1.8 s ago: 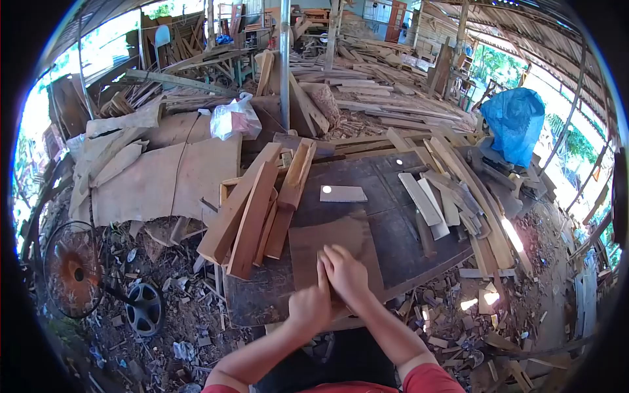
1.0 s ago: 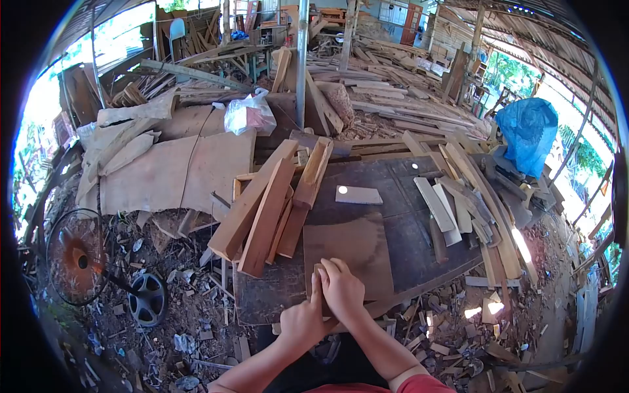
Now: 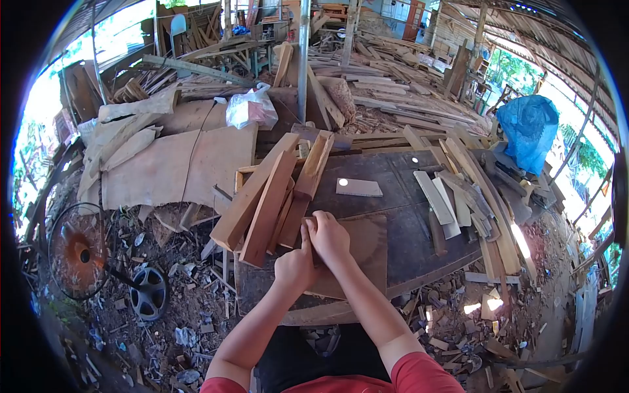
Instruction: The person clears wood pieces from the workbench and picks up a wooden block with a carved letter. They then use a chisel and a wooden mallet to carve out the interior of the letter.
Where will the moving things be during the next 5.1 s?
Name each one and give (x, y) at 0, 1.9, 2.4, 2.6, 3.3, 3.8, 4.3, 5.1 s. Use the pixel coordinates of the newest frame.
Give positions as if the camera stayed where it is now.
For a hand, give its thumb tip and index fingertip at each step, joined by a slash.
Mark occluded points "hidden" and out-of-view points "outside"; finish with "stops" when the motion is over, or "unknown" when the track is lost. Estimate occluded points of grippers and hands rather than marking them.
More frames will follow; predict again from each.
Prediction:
small tan wood block: (310, 231) (495, 206) (500, 206) stops
brown sandpaper sheet: (348, 255) (348, 255) (348, 255) (348, 255) (346, 255) (351, 250) (352, 242) (350, 242)
short pale wood slat: (359, 188) (359, 188) (359, 188) (359, 188) (359, 188) (359, 188) (359, 188) (357, 172)
long pale wood slat: (433, 197) (433, 197) (433, 197) (433, 197) (434, 197) (434, 198) (421, 200) (421, 200)
left hand: (325, 266)/(297, 226) (596, 243)/(587, 241) unknown
right hand: (310, 220)/(316, 215) (495, 215)/(503, 198) unknown

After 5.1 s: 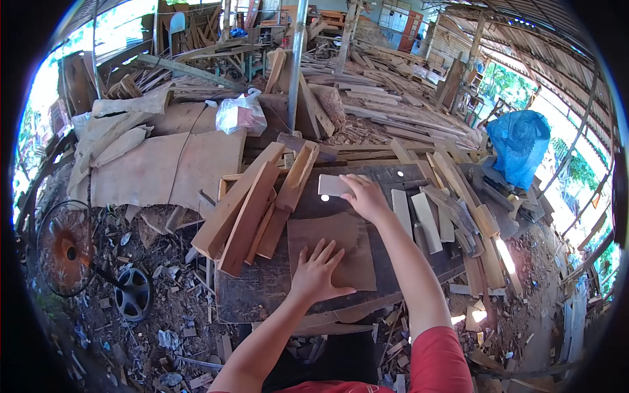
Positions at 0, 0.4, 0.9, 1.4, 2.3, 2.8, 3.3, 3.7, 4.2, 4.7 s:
short pale wood slat: (339, 186) (360, 228) (373, 206) (379, 210) stops
reddish wooden club mallet: (249, 217) (249, 217) (249, 217) (243, 212) (373, 237) (360, 248) (367, 246) (370, 244) (361, 229) (363, 242)
wood block with carved letter K: (260, 228) (260, 228) (260, 228) (260, 228) (253, 215) (248, 211) (300, 232) (326, 247) (334, 248) (333, 249)
right hand: (345, 197)/(344, 177) (367, 237)/(366, 214) (376, 213)/(384, 198) (344, 251)/(350, 230) (364, 280)/(390, 254) (362, 283)/(388, 260) (366, 279)/(393, 261) (369, 278)/(395, 262) (361, 249)/(378, 239) (424, 262)/(438, 260)

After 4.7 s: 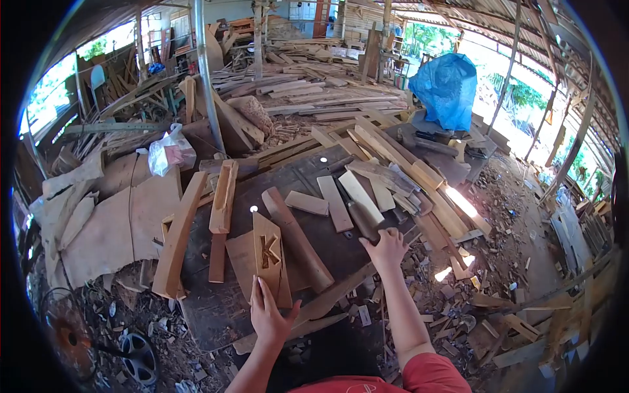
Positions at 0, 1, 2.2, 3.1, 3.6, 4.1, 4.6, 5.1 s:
wood block with carved letter K: (269, 255) hidden (271, 256) (266, 257) (260, 259) stops
wooden-handled chisel: hidden (413, 190) (421, 171) (401, 160) (278, 216) (269, 220) (272, 220) (316, 221)
weathered grey tapered wood scrap: (376, 175) (376, 175) (374, 161) (365, 161) stops
right hand: (366, 239)/(381, 232) (397, 223)/(412, 216) (410, 177)/(415, 176) (420, 100)/(412, 109) (292, 157)/(280, 163) (274, 171)/(265, 180) (276, 170)/(269, 180) (357, 175)/(341, 181)

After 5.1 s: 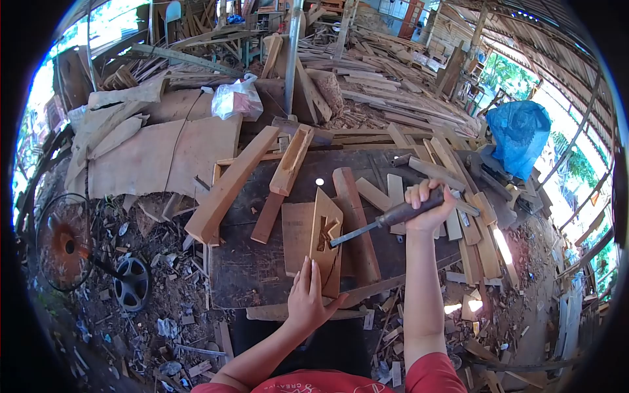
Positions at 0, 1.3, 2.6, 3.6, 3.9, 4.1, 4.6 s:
wood block with carved letter K: (327, 239) (158, 273) (174, 253) (320, 237) (320, 237) (320, 239) (320, 259)
wooden-handled chisel: (393, 216) (225, 214) (305, 214) (385, 223) (359, 212) (349, 205) (347, 201)
left hand: (343, 296)/(314, 263) (153, 309)/(161, 289) (183, 298)/(170, 274) (319, 289)/(308, 260) (318, 289)/(307, 260) (319, 288)/(306, 259) (355, 235)/(340, 203)
right hand: (450, 188)/(433, 188) (274, 161)/(261, 177) (385, 162)/(366, 175) (455, 202)/(433, 200) (384, 167)/(378, 176) (346, 162)/(348, 173) (343, 157)/(343, 160)

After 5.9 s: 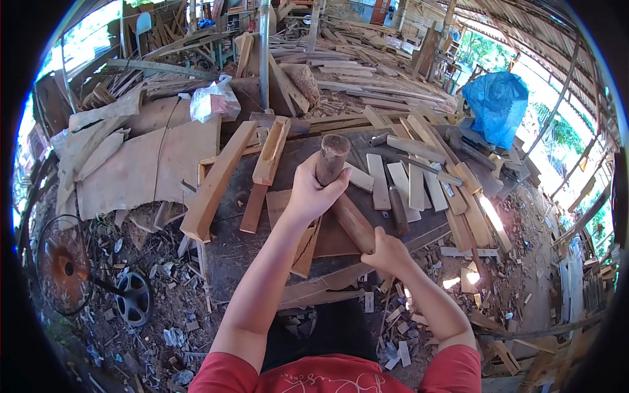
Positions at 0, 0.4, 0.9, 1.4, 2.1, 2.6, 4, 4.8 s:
reddish wooden club mallet: (352, 220) (439, 130) (498, 99) (421, 114) (519, 99) (397, 156) (374, 161) (338, 205)
wooden-handled chisel: (329, 169) (341, 167) (348, 170) (337, 167) stops
left hand: (347, 174)/(335, 174) (358, 176)/(346, 174) (362, 182)/(352, 176) (353, 181)/(343, 176) (349, 180)/(341, 173) (346, 182)/(340, 173) (349, 183)/(347, 170) (347, 182)/(339, 175)
right hand: (361, 256)/(379, 240) (416, 188)/(432, 180) (453, 176)/(466, 151) (451, 191)/(459, 163) (470, 173)/(479, 154) (448, 210)/(458, 173) (428, 223)/(438, 190) (336, 225)/(356, 216)

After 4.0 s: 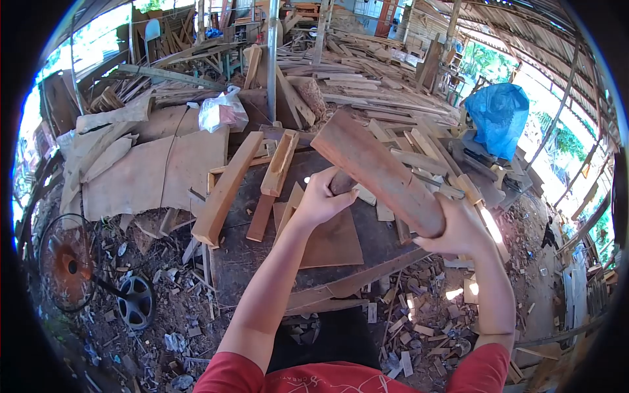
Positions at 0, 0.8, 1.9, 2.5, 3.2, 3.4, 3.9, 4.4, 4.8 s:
reddish wooden club mallet: (378, 173) (344, 215) stops
wood block with carved letter K: (291, 214) (291, 214) (294, 222) (295, 226) (310, 221) (310, 220) (312, 226) (308, 238) (308, 238)
wooden-handled chisel: (341, 183) (342, 178) (341, 201) (353, 206) (328, 189) (322, 186) (311, 173) (313, 161) (320, 161)
left hand: (355, 193)/(353, 181) (353, 192)/(346, 185) (305, 250)/(274, 220) (308, 251)/(281, 220) (328, 244)/(294, 216) (328, 244)/(294, 216) (326, 238)/(293, 196) (329, 166)/(322, 159) (335, 165)/(325, 163)
right hand: (428, 230)/(438, 199) (341, 234)/(361, 226) (364, 168)/(367, 172) (393, 170)/(391, 178) (332, 158)/(339, 163) (314, 161)/(322, 165) (293, 153)/(302, 157) (325, 173)/(342, 161) (343, 243)/(364, 234)

